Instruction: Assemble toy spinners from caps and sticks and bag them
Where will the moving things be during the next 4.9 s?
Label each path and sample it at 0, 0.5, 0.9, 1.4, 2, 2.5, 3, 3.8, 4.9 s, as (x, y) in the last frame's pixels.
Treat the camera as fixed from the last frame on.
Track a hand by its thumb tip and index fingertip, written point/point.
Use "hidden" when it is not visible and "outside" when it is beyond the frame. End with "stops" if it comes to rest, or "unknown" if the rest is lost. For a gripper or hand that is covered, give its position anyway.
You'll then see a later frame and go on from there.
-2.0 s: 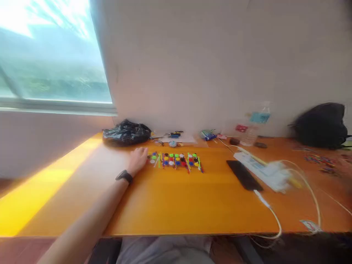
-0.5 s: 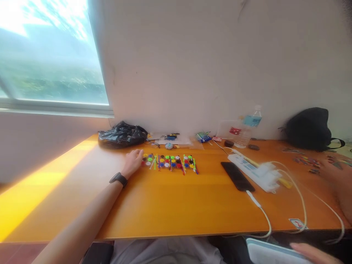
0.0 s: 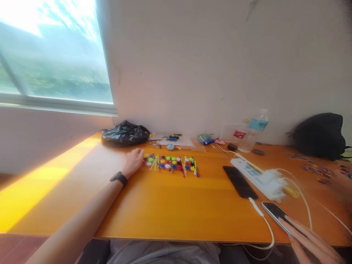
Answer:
small white-edged smartphone: hidden (275, 211) (276, 212) (276, 212) (270, 209) (251, 172) (240, 167) (223, 159) (223, 159)
left hand: (143, 150)/(144, 154) (143, 152)/(143, 152) (146, 154)/(146, 154) (146, 159)/(144, 161) (149, 161)/(141, 163) (149, 161)/(142, 164) (149, 160)/(143, 163) (152, 169)/(153, 170) (160, 161)/(159, 164)

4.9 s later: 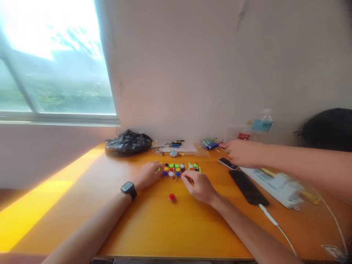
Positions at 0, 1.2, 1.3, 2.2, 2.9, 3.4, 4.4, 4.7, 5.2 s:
red spinner cap: (172, 198) (172, 198) (172, 198) (179, 197) stops
red spinner stick: hidden hidden hidden (183, 176) (184, 193) (184, 193) (187, 196) stops
left hand: (163, 169)/(163, 173) (167, 168)/(167, 171) (171, 171)/(170, 174) (178, 203)/(179, 200) (185, 204)/(182, 193) (183, 200)/(182, 196) (183, 198)/(180, 200) stops
right hand: (185, 177)/(185, 183) (179, 177)/(177, 179) (179, 176)/(176, 177) (183, 177)/(182, 177) (185, 198)/(183, 195) (183, 198)/(182, 188) (183, 195)/(181, 190) stops

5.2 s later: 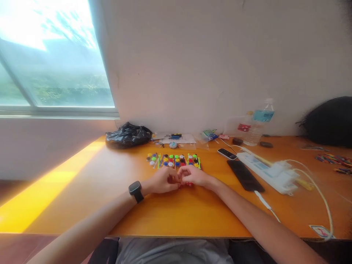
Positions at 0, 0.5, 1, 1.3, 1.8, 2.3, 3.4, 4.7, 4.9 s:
red spinner stick: (186, 184) (185, 185) (182, 183) (179, 184) stops
left hand: (182, 186)/(177, 188) (180, 186)/(177, 188) (181, 181)/(178, 183) (174, 165)/(171, 173) (153, 146)/(150, 158) (149, 157)/(150, 156) (161, 160)/(164, 162) (146, 145)/(147, 148) (155, 155)/(155, 153)
right hand: (183, 183)/(179, 179) (182, 184)/(179, 180) (180, 177)/(182, 178) (182, 166)/(185, 175) (183, 164)/(189, 174) (183, 166)/(193, 174) (182, 168)/(191, 176) stops

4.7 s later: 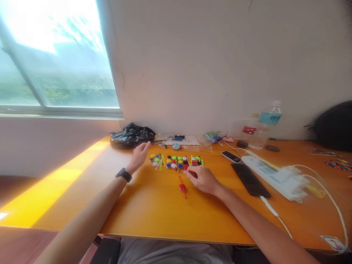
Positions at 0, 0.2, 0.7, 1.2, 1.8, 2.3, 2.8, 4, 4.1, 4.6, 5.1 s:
red spinner cap: (182, 188) (182, 188) (189, 185) (195, 183) (199, 177) hidden hidden hidden hidden hidden hidden
red spinner stick: (183, 187) (183, 187) (184, 192) (193, 182) (199, 177) hidden hidden hidden hidden hidden hidden
blue spinner cap: hidden hidden hidden hidden (174, 170) (182, 184) stops
blue spinner stick: hidden hidden hidden hidden hidden hidden hidden (179, 169) (183, 174) (188, 180) (184, 181)
left hand: (150, 146)/(150, 149) (158, 156)/(158, 154) (156, 156)/(157, 156) (157, 156)/(157, 157) (175, 169)/(172, 172) (184, 185)/(181, 186) (183, 186)/(178, 187) (182, 172)/(179, 171) (183, 174)/(182, 173) (183, 179)/(187, 178) (183, 185)/(183, 186)
right hand: (185, 171)/(194, 179) (185, 172)/(194, 179) (181, 186)/(181, 184) (197, 189)/(196, 188) (196, 181)/(195, 180) (186, 183)/(184, 186) (183, 182)/(184, 181) (182, 175)/(182, 175) (182, 175)/(181, 175) (186, 180)/(183, 173) (184, 184)/(185, 181)

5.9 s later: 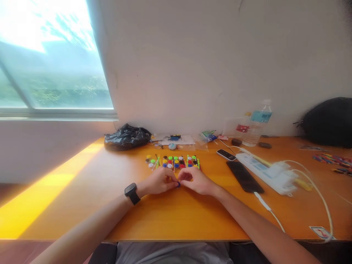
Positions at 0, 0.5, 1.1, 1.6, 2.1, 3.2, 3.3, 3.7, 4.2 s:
blue spinner cap: (178, 184) (179, 185) (177, 185) (177, 185) (177, 185) (177, 185) (177, 185) (187, 184) (200, 184)
blue spinner stick: (179, 182) (179, 184) (176, 184) (176, 184) (176, 184) (176, 184) (176, 184) (188, 184) (205, 192)
left hand: (178, 185)/(177, 186) (179, 185)/(174, 188) (176, 171)/(174, 169) (149, 147)/(150, 151) (152, 160)/(153, 158) (157, 158)/(157, 160) (161, 161)/(161, 163) (171, 173)/(170, 176) (178, 176)/(174, 181)
right hand: (180, 183)/(179, 183) (181, 184)/(179, 184) (180, 173)/(183, 179) (184, 163)/(188, 174) (184, 165)/(189, 174) (183, 174)/(182, 176) (182, 178)/(178, 178) (184, 186)/(185, 190) (201, 187)/(197, 186)

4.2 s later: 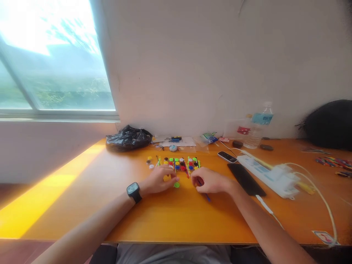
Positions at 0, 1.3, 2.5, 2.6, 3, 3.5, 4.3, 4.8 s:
blue spinner cap: (200, 186) (214, 190) hidden hidden hidden hidden hidden hidden
blue spinner stick: (205, 194) (219, 195) (219, 195) (219, 195) (219, 195) (219, 195) hidden hidden
green spinner stick: hidden (158, 166) hidden hidden (154, 161) (158, 157) (177, 169) (180, 176)
left hand: (178, 178)/(174, 182) (157, 163)/(158, 168) (148, 158)/(149, 159) (150, 158)/(150, 160) (153, 159)/(153, 160) (158, 155)/(156, 158) (179, 172)/(178, 172) (177, 177)/(179, 176)
right hand: (201, 189)/(198, 188) (193, 176)/(198, 179) (192, 178)/(196, 180) (192, 178)/(196, 180) (192, 178)/(196, 180) (191, 177)/(194, 179) (177, 179)/(175, 167) (183, 178)/(180, 172)

